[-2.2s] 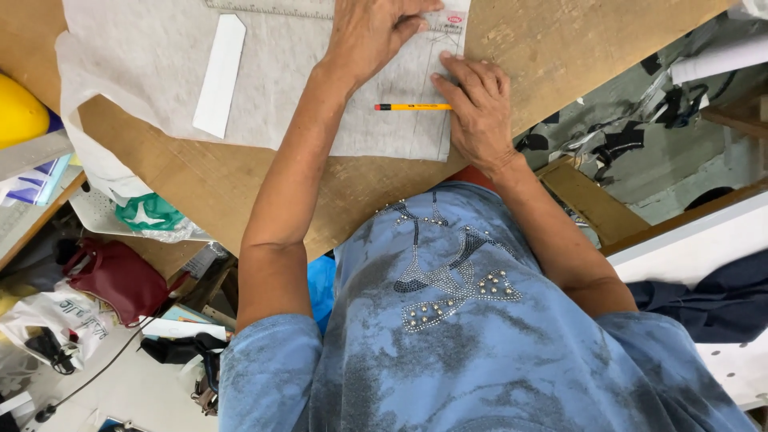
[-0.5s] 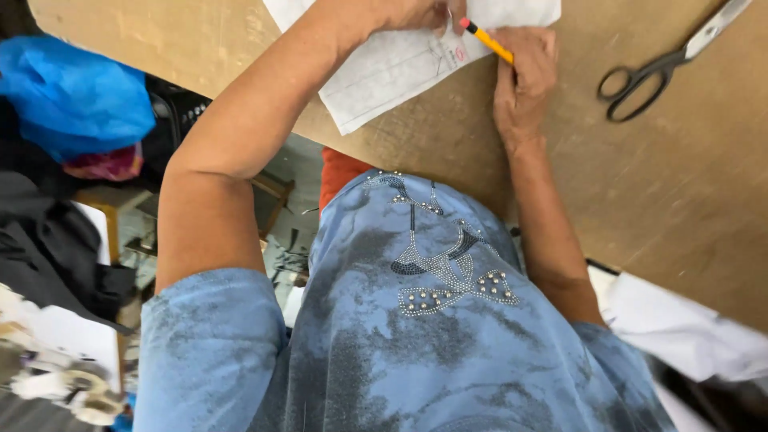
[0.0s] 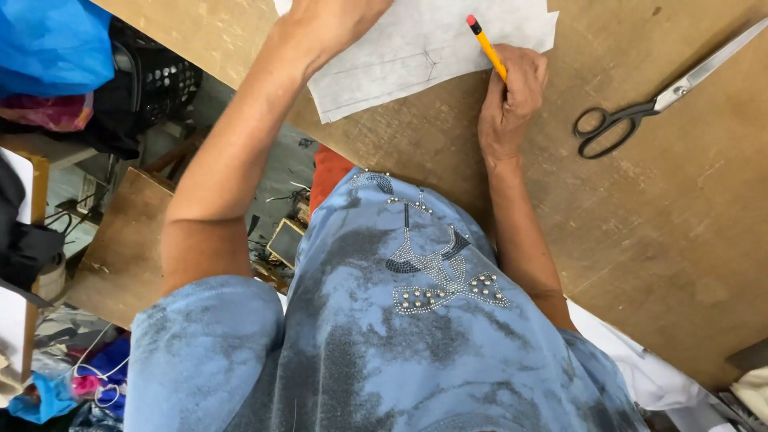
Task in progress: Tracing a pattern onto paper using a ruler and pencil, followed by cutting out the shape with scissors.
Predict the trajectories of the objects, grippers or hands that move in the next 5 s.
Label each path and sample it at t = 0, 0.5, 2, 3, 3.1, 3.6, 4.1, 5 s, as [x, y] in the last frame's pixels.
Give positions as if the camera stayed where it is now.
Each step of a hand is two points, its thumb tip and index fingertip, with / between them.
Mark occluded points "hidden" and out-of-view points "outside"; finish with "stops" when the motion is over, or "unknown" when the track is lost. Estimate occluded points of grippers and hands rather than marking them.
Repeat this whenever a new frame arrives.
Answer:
yellow pencil: [492, 54] [551, 67] [484, 130] [469, 138] [470, 139] [473, 138] [474, 138] [469, 111]
clear plastic ruler: [422, 71] [400, 99] [419, 101] stops
right hand: [501, 60]/[488, 53] [524, 77]/[514, 51] [442, 100]/[441, 96] [435, 103]/[431, 101] [436, 102]/[431, 102] [438, 102]/[433, 102] [438, 102]/[433, 102] [430, 75]/[426, 76]

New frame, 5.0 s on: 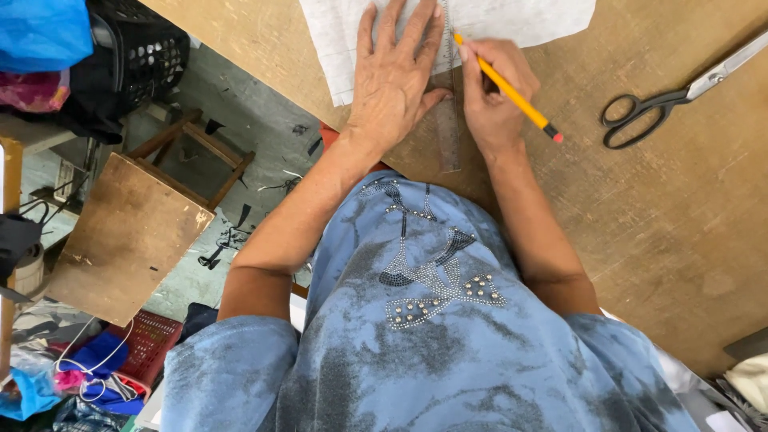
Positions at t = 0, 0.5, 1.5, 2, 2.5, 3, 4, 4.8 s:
yellow pencil: [508, 88] [514, 75] [562, 47] [561, 47] [533, 82] [534, 81] [530, 56] [460, 131]
clear plastic ruler: [446, 77] [447, 75] [449, 63] [447, 59] [439, 37] [437, 37] [438, 34] [414, 53]
left hand: [447, 92]/[437, 12] [447, 92]/[437, 10] [454, 121]/[457, 50] [459, 123]/[462, 60] [462, 111]/[462, 49] [459, 111]/[462, 48] [453, 109]/[461, 49] [383, 72]/[386, 48]
right hand: [466, 47]/[460, 48] [471, 35]/[465, 43] [498, 29]/[494, 42] [496, 28]/[491, 46] [478, 46]/[481, 60] [481, 44]/[481, 59] [470, 26]/[470, 42] [472, 133]/[479, 105]

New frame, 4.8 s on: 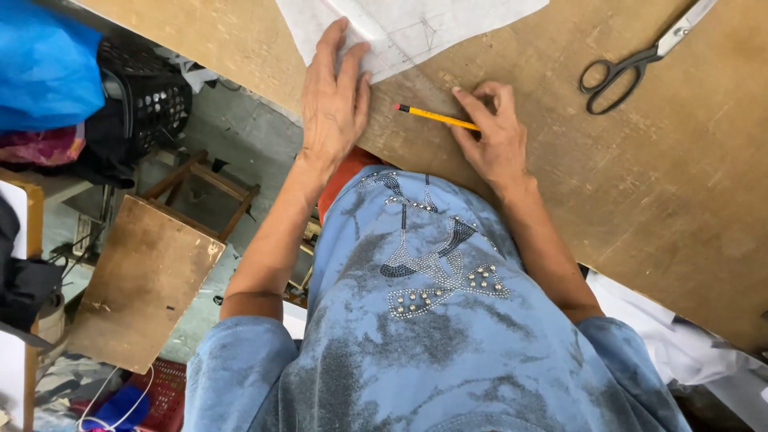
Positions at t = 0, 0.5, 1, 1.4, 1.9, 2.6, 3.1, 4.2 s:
yellow pencil: [444, 119] [581, 66] [555, 45] stops
clear plastic ruler: [390, 50] [594, 53] [569, 38] [548, 24] stops
black-handled scissors: [659, 49] [659, 49] [652, 66] [646, 113] [482, 128] [454, 122] [455, 118] [504, 105]
left hand: [363, 71]/[363, 48] [384, 53]/[393, 38] [441, 62]/[452, 29] [438, 50]/[468, 21] [429, 41]/[458, 8] [427, 36]/[457, 5] [427, 38]/[457, 4] [417, 56]/[445, 42]
right hand: [456, 120]/[457, 91] [563, 74]/[599, 55] [609, 100]/[615, 84] [605, 161]/[612, 158] [472, 167]/[477, 186] [435, 159]/[449, 182] [436, 154]/[452, 179] [509, 142]/[528, 159]

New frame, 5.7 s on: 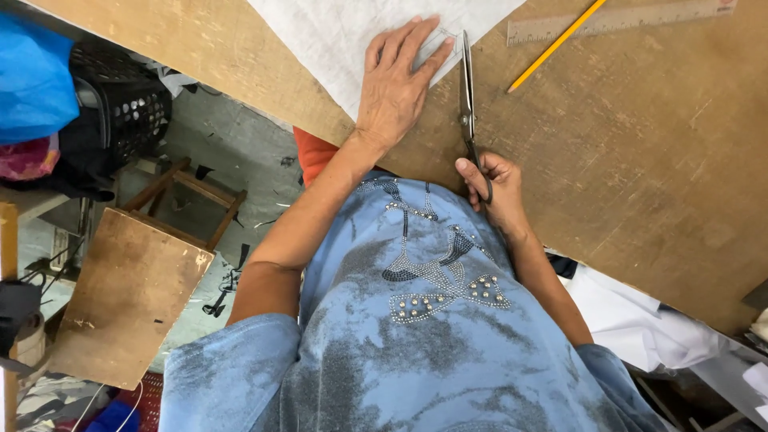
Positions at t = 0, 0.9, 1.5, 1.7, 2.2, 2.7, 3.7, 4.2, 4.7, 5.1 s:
black-handled scissors: [468, 119] [478, 124] [517, 85] [518, 83] [519, 81] [519, 80] [526, 85] [557, 147] [416, 161] [323, 164]
large white pattern paper sheet: [360, 36] [360, 36] [360, 36] [360, 36] [360, 36] [360, 36] [360, 36] [391, 11] outside outside
left hand: [416, 61]/[451, 38] [416, 61]/[449, 40] [422, 70]/[442, 65] [420, 72]/[442, 65] [421, 70]/[443, 64] [423, 71]/[444, 65] [416, 70]/[443, 59] [407, 46]/[448, 1] unknown
right hand: [459, 161]/[477, 186] [478, 165]/[483, 186] [543, 121]/[569, 126] [541, 119]/[582, 117] [541, 117]/[582, 113] [542, 117]/[585, 111] [552, 125]/[588, 125] [552, 188]/[558, 204] [390, 194]/[382, 211] [315, 199]/[293, 216]

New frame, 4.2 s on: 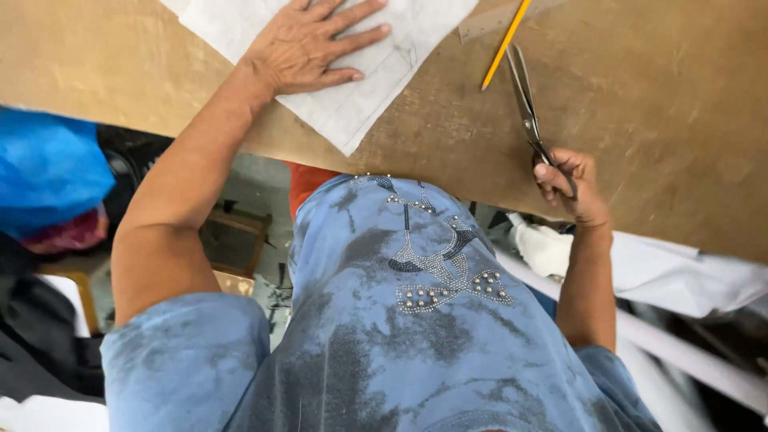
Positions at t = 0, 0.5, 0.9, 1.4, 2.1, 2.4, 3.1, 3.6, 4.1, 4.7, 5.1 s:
black-handled scissors: [532, 127] [398, 171] [315, 194] [325, 178] [336, 173] [334, 165] [337, 160] [336, 160] [340, 146] stops
large white pattern paper sheet: [336, 54] outside outside outside outside stops
right hand: [534, 168]/[545, 180] [381, 206]/[377, 222] [313, 227]/[299, 244] [326, 214]/[307, 228] [332, 209]/[315, 223] [312, 196]/[311, 219] [308, 187]/[325, 223] [306, 185]/[326, 222] [309, 171]/[326, 210] stops

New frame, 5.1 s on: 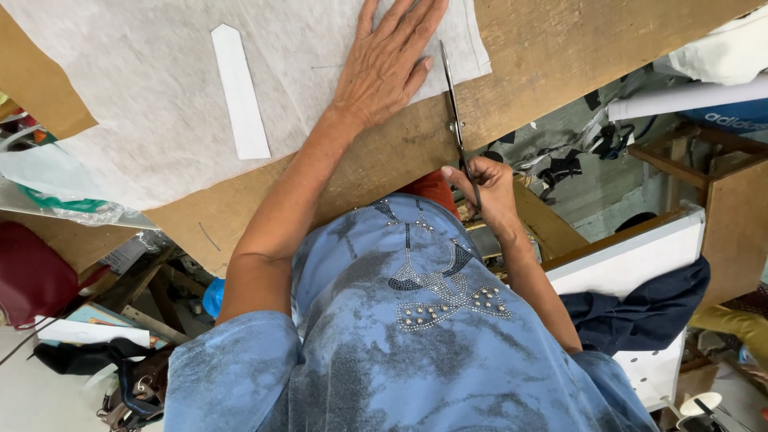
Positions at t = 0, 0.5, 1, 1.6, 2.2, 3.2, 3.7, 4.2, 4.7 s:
black-handled scissors: [457, 127] [457, 128] [456, 113] [455, 110] [452, 92] [452, 91] [449, 75] [447, 73] [445, 52]
left hand: [429, 53]/outside [420, 32]/outside [419, 34]/outside [419, 32]/outside [422, 27]/outside stops
right hand: [446, 170]/[485, 189] [448, 171]/[486, 190] [445, 157]/[478, 179] [443, 156]/[478, 178] [440, 137]/[470, 163] [437, 135]/[468, 160] [437, 121]/[468, 146] [434, 122]/[469, 145] [430, 103]/[462, 130]

